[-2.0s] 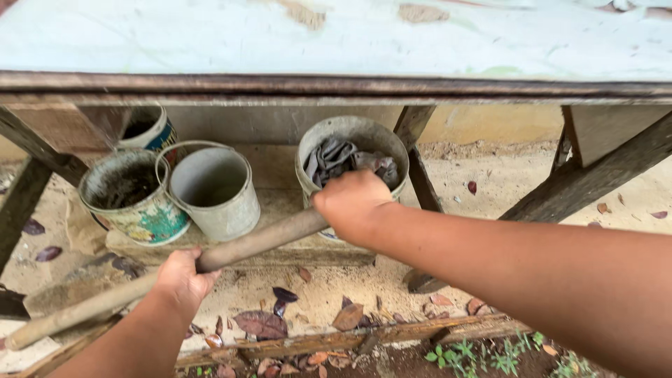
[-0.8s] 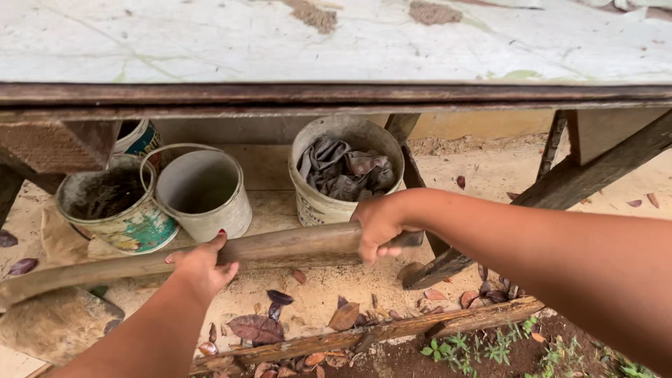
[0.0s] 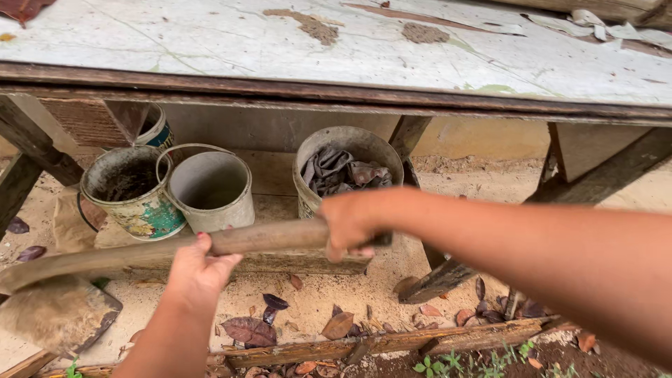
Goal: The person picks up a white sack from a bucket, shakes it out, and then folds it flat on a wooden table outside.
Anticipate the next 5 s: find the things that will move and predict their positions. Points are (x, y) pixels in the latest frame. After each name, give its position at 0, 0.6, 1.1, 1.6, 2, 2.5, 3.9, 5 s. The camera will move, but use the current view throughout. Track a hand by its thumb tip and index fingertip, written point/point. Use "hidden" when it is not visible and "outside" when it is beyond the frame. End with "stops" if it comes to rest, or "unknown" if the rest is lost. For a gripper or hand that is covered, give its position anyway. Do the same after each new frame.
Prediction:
hoe with long wooden handle: (194, 248) (210, 211) (259, 242) (267, 241) (253, 248) (226, 257) (257, 246) (252, 231)
left hand: (204, 234)/(211, 231) (200, 192)/(208, 191) (298, 223)/(287, 229) (324, 239)/(303, 211) (306, 251)/(301, 224) (266, 269)/(269, 227) (208, 254)/(215, 233) (167, 249)/(145, 230)
right hand: (339, 264)/(330, 246) (325, 202)/(301, 173) (419, 234)/(412, 205) (407, 227)/(404, 208) (396, 246)/(396, 218) (368, 239)/(341, 218) (273, 262)/(270, 245) (272, 246)/(271, 229)

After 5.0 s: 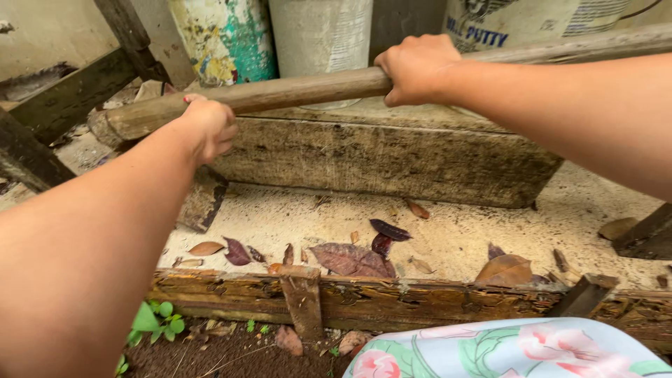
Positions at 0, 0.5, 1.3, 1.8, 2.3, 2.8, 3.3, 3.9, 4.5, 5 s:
hoe with long wooden handle: (357, 83) (389, 90) (404, 78) (354, 37) (388, 100) (410, 118) (435, 97) (437, 106) (400, 120) (383, 127)
left hand: (233, 116)/(205, 93) (322, 127)/(310, 93) (332, 108)/(318, 83) (307, 78)/(281, 51) (362, 116)/(352, 88) (362, 133)/(348, 104) (401, 117)/(411, 92) (416, 124)/(422, 93) (346, 134)/(347, 104) (317, 133)/(314, 111)
right hand: (391, 101)/(389, 75) (450, 98)/(448, 78) (483, 87)/(476, 67) outside (552, 119)/(556, 102) (668, 129)/(654, 91) outside/(658, 72) outside/(661, 73) (476, 147)/(456, 116) (439, 150)/(439, 131)

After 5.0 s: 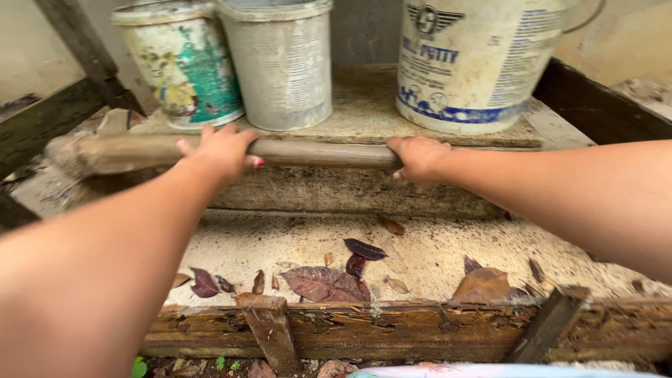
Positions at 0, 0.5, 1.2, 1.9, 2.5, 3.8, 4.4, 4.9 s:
hoe with long wooden handle: (336, 155) (333, 150) (333, 147) outside stops
large white wall putty bucket: (478, 53) (478, 53) (478, 53) (478, 61) (528, 23) (563, 0) (562, 7) outside
left hand: (260, 162)/(260, 139) (258, 153)/(256, 134) (257, 155)/(255, 131) outside/(407, 33) outside/(418, 29) outside outside outside
right hand: (391, 180)/(393, 160) (392, 173)/(391, 153) (397, 172)/(390, 153) (522, 12)/outside outside outside outside outside

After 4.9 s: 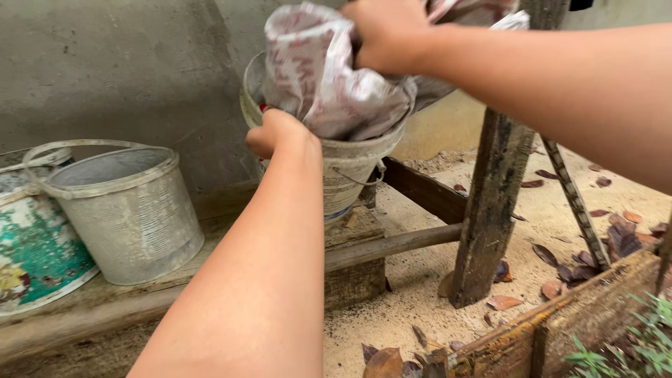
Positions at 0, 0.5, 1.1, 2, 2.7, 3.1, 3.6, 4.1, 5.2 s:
white woven sack with red print: (357, 73) (387, 125) (422, 185) (341, 250) (349, 245) (357, 237) (300, 238) (304, 270) (317, 246)
large white wall putty bucket: (334, 152) (280, 164) (224, 137) stops
left hand: (269, 114)/(272, 124) (224, 112)/(223, 139) (365, 176)/(330, 173) (68, 348)/(47, 355) (190, 214)/(207, 221) (229, 195)/(169, 188) (98, 259)/(86, 272) (96, 313)/(120, 333) (228, 133)/(228, 146)

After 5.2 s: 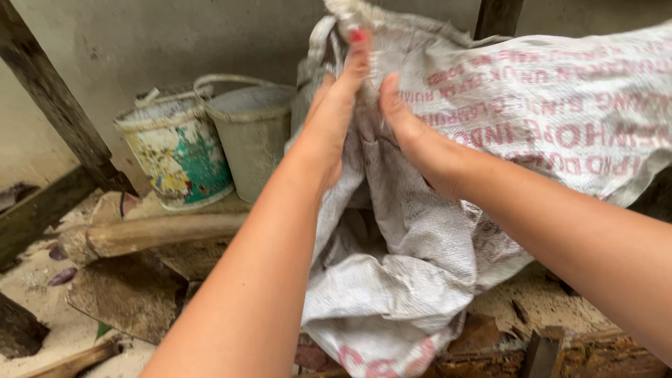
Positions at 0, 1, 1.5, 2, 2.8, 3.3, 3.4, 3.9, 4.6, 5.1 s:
white woven sack with red print: (430, 200) (274, 41) hidden hidden hidden hidden hidden hidden hidden hidden
left hand: (357, 54)/(344, 71) outside unknown
right hand: (387, 87)/(373, 85) outside unknown

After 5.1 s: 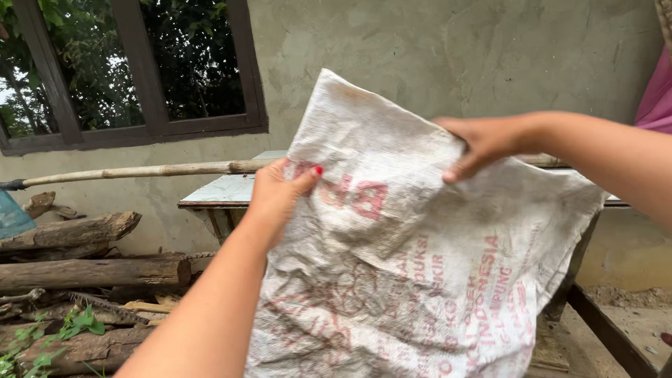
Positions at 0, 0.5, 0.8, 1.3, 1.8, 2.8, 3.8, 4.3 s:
white woven sack with red print: (404, 252) (364, 273) (401, 288) (307, 282) (343, 114) (581, 170) (580, 169) (530, 190)
left hand: (320, 172)/(320, 165) (306, 169)/(312, 166) (276, 289)/(235, 267) (241, 287)/(210, 287) (197, 130)/(162, 109) (506, 138)/(494, 147) (494, 148)/(477, 165) (465, 186)/(436, 159)
right hand: (442, 182)/(426, 137) (422, 243)/(410, 229) (401, 227)/(391, 219) (345, 216)/(341, 208) (450, 40)/(444, 34) outside/(667, 158) (650, 185)/(609, 177) (612, 176)/(596, 164)

